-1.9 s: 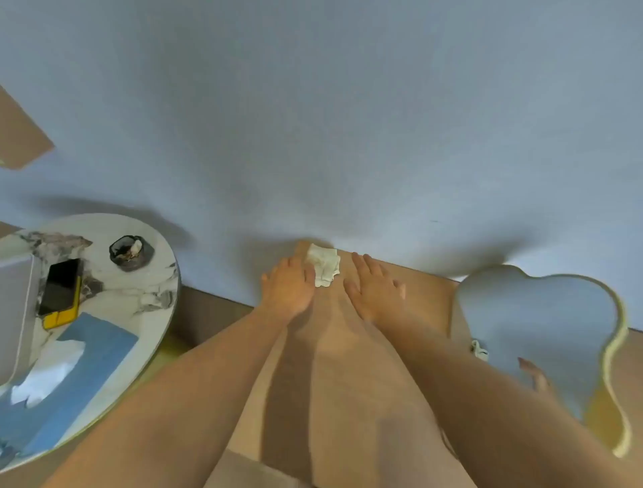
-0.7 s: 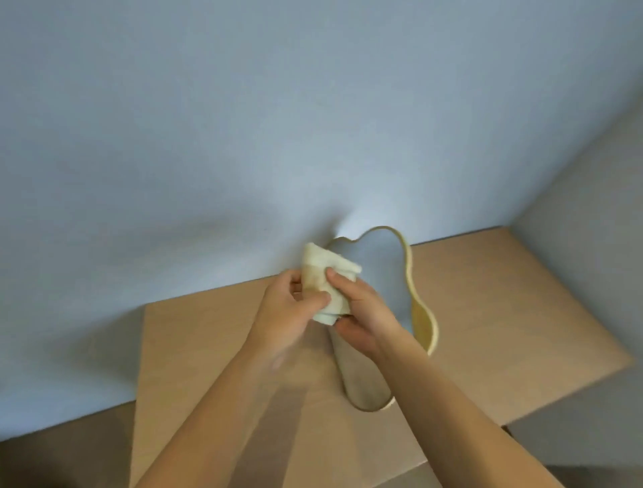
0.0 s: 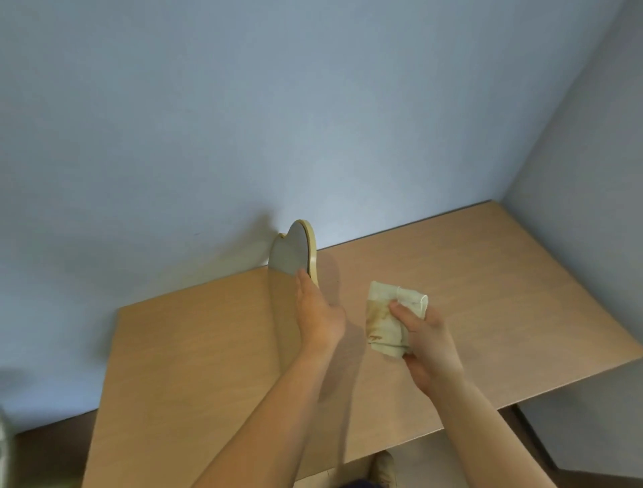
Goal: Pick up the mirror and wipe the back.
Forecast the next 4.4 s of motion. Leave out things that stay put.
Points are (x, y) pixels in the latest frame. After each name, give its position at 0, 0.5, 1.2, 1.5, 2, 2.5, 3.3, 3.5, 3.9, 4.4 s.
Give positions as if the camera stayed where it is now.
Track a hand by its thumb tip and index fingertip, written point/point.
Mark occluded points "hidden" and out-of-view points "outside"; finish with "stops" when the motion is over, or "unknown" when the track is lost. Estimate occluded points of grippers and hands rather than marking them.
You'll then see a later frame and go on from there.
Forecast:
folded pale stained rag: (394, 318) (312, 332) (193, 363) (212, 362) (279, 344) (302, 348) (157, 322) (200, 287) (274, 272) (259, 282)
wavy wooden-backed mirror: (294, 302) (249, 315) (217, 342) (213, 342) (207, 344) (210, 343) (204, 341) (203, 349) (205, 348) (211, 348)
left hand: (326, 308)/(300, 271) (235, 342)/(237, 283) (179, 396)/(187, 342) (176, 402)/(184, 345) (174, 400)/(179, 345) (174, 401)/(180, 345) (165, 398)/(175, 341) (166, 403)/(177, 349) stops
right hand: (392, 304)/(388, 299) (309, 318)/(306, 314) (183, 368)/(212, 337) (198, 372)/(212, 357) (270, 355)/(277, 344) (296, 347)/(306, 346) (152, 324)/(164, 316) (199, 288)/(207, 283) (272, 276)/(281, 273) (256, 284)/(263, 279)

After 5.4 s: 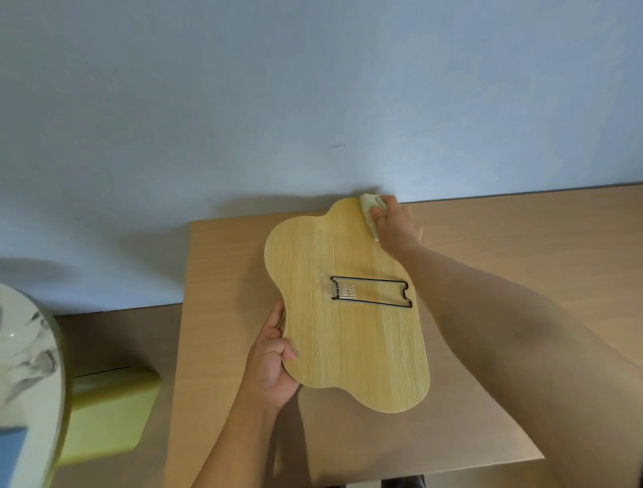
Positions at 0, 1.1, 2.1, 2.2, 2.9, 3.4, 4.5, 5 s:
folded pale stained rag: (373, 212) (342, 235) (434, 280) (425, 265) (393, 258) (434, 275) (435, 320) (484, 303)
wavy wooden-backed mirror: (348, 304) (350, 300) (349, 300) (349, 299) (351, 295) (355, 293) (364, 286) (411, 273)
left hand: (299, 360)/(301, 292) (307, 359)/(310, 292) (310, 361)/(307, 291) (309, 361)/(306, 290) (318, 358)/(312, 283) (325, 358)/(313, 281) (359, 358)/(343, 266) (466, 337)/(502, 248)
right hand: (378, 207)/(381, 203) (344, 245)/(342, 235) (436, 283)/(440, 281) (420, 271)/(423, 267) (395, 266)/(397, 256) (434, 276)/(437, 272) (394, 311)/(389, 262) (454, 287)/(446, 259)

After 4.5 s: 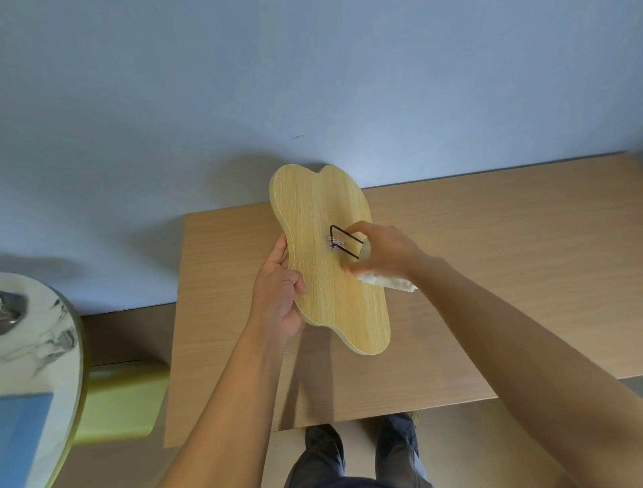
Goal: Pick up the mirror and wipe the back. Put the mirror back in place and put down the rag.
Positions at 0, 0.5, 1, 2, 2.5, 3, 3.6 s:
folded pale stained rag: (383, 277) (425, 261) (493, 271) (553, 178) (327, 216) (215, 228) (219, 235)
wavy wooden-backed mirror: (330, 257) (367, 242) (408, 235) (430, 236) stops
left hand: (306, 300)/(298, 233) (385, 275)/(405, 201) (486, 259)/(456, 194) (572, 159)/(532, 174) (325, 229)/(320, 214) (206, 236)/(210, 234) (205, 238)/(204, 245)
right hand: (347, 271)/(344, 232) (399, 249)/(393, 226) (446, 240)/(436, 220) (565, 112)/(527, 151) (340, 207)/(336, 191) (230, 219)/(212, 211) (227, 223)/(232, 214)

